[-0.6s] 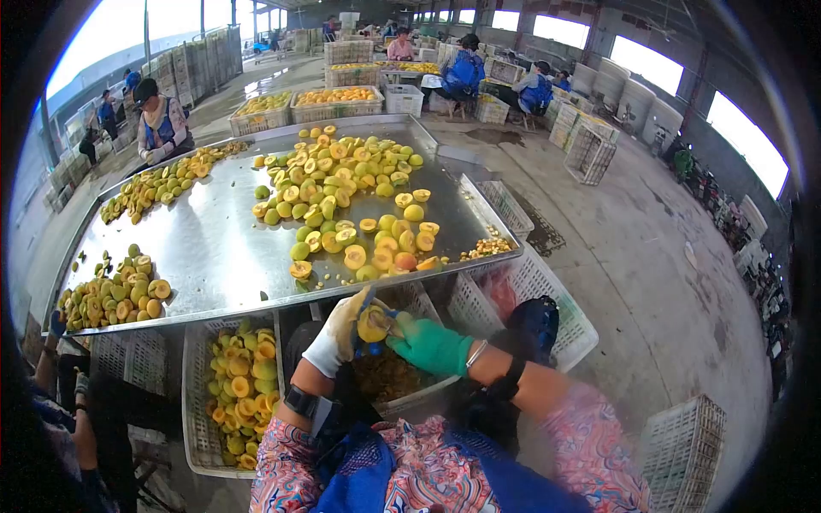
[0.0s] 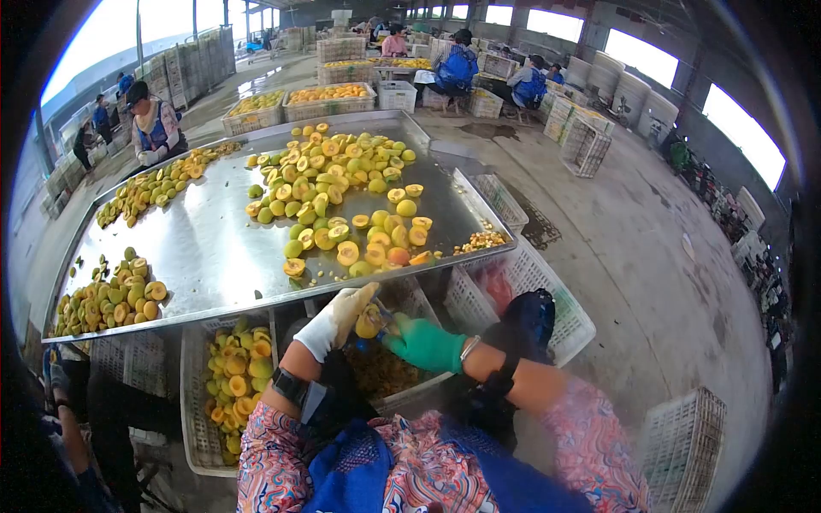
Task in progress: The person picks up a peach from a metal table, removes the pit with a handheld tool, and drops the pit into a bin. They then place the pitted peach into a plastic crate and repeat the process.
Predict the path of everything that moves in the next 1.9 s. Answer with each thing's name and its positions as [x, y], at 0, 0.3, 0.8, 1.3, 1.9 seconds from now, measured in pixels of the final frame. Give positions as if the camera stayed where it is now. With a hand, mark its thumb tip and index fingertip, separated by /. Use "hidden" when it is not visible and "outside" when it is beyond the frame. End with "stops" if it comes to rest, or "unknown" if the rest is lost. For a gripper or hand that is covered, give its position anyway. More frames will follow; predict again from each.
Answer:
yellow peach half: [368, 321] [373, 315] [368, 298] [362, 300] [360, 301]
metal pitting tool: [389, 326] [389, 321] [385, 307] [373, 316] [372, 315]
left hand: [374, 285]/[385, 299] [373, 281]/[385, 295] [347, 278]/[364, 275] [346, 284]/[360, 286] [349, 288]/[356, 287]
right hand: [385, 342]/[392, 326] [387, 337]/[393, 328] [377, 325]/[382, 324] [370, 332]/[373, 327] [371, 331]/[376, 338]

